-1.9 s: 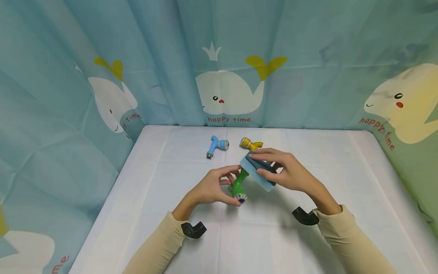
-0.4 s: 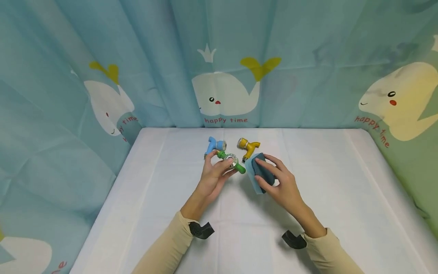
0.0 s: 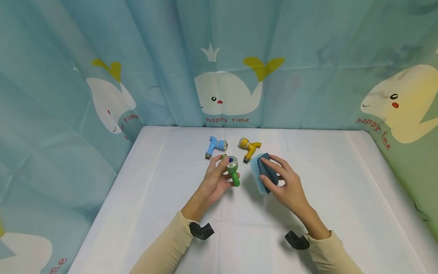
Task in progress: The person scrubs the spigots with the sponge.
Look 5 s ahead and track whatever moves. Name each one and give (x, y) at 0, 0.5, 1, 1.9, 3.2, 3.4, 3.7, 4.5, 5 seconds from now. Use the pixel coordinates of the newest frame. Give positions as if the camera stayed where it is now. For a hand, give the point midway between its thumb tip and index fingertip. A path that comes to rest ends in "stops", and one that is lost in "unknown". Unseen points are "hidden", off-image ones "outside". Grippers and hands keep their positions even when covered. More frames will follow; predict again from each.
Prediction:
green spigot: (233, 170) (238, 171) (240, 171) (273, 153) (285, 151) stops
blue sponge: (264, 173) (274, 168) (258, 165) (298, 182) (322, 189) (321, 191) (317, 192) (269, 166) (266, 166)
left hand: (226, 155) (234, 163) (241, 166) (270, 147) (251, 151) (248, 151) (247, 150) (255, 158) (252, 159)
right hand: (263, 170) (273, 165) (254, 167) (296, 179) (322, 185) (320, 187) (316, 189) (267, 166) (266, 166)

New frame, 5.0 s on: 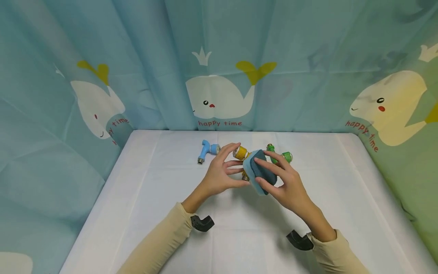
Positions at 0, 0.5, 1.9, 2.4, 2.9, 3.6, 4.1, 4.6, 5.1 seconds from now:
yellow spigot: (243, 158) (247, 161) (243, 166) (243, 161) (243, 167) (249, 175) (250, 178) (250, 179) (246, 174)
blue sponge: (259, 171) (270, 173) (280, 176) (256, 179) (260, 172) (268, 169) (266, 170) (268, 174) (270, 169)
left hand: (245, 164) (242, 162) (238, 166) (241, 168) (241, 170) (243, 181) (243, 184) (243, 187) (241, 179)
right hand: (259, 171) (268, 172) (280, 175) (253, 179) (253, 179) (262, 166) stops

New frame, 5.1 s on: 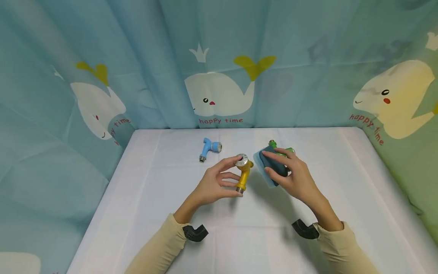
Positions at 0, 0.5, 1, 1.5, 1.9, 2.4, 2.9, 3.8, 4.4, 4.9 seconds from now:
yellow spigot: (244, 172) (242, 164) (242, 165) (239, 166) (240, 175) (238, 164) (235, 159) (236, 158) (234, 159) (226, 155)
blue sponge: (271, 166) (255, 180) (257, 173) (254, 167) (252, 160) (255, 160) (258, 159) (253, 156) (251, 166) (254, 166)
left hand: (242, 177) (244, 172) (241, 168) (239, 167) (238, 170) (232, 164) (226, 161) (229, 162) (229, 163) (223, 157)
right hand: (264, 164) (251, 175) (254, 172) (250, 168) (248, 159) (250, 161) (256, 156) (261, 148) (257, 157) (259, 157)

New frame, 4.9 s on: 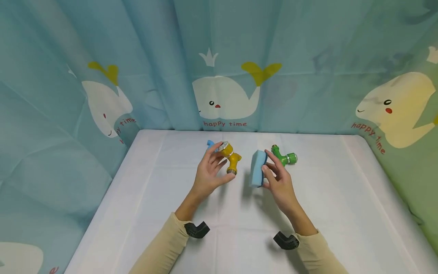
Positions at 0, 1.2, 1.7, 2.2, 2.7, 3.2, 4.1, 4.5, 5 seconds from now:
yellow spigot: (231, 157) (228, 160) (228, 165) (225, 171) (230, 174) (234, 170) (233, 170) (233, 176) (231, 175)
blue sponge: (258, 168) (244, 169) (245, 170) (259, 171) (253, 171) (250, 171) (249, 192) (260, 169) (263, 173)
left hand: (228, 158) (223, 155) (222, 156) (222, 157) (225, 167) (225, 168) (223, 167) (228, 170) (224, 168)
right hand: (263, 160) (244, 163) (242, 164) (258, 163) (252, 167) (249, 169) (247, 182) (260, 165) (263, 166)

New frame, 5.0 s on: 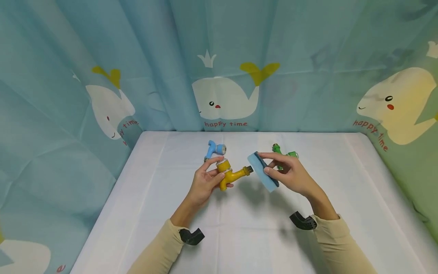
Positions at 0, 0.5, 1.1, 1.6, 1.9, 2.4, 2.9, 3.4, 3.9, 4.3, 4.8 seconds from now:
yellow spigot: (231, 174) (231, 177) (229, 175) (228, 172) (230, 175) (230, 174) (230, 170) (228, 168) (227, 165) (229, 161) (225, 162)
blue sponge: (263, 171) (258, 175) (256, 173) (264, 171) (265, 173) (263, 176) (256, 177) (246, 173) (241, 172) (242, 178) (246, 174)
right hand: (262, 165) (259, 168) (257, 167) (264, 165) (266, 167) (263, 170) (255, 173) (243, 169) (240, 168) (238, 175) (239, 172)

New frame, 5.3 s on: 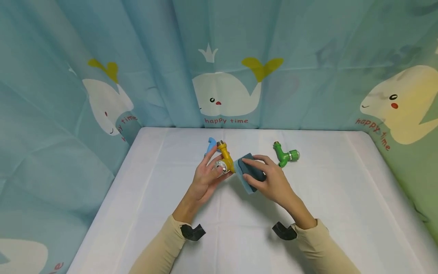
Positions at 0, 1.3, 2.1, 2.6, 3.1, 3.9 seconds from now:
yellow spigot: (225, 159) (228, 168) (228, 167) (223, 163) (224, 167) (222, 173)
blue sponge: (249, 173) (240, 161) (243, 171) (249, 174) (253, 172) (244, 173)
left hand: (219, 155) (225, 163) (225, 165) (220, 156) (226, 165) (231, 174)
right hand: (243, 168) (236, 158) (237, 171) (244, 173) (250, 169) (240, 170)

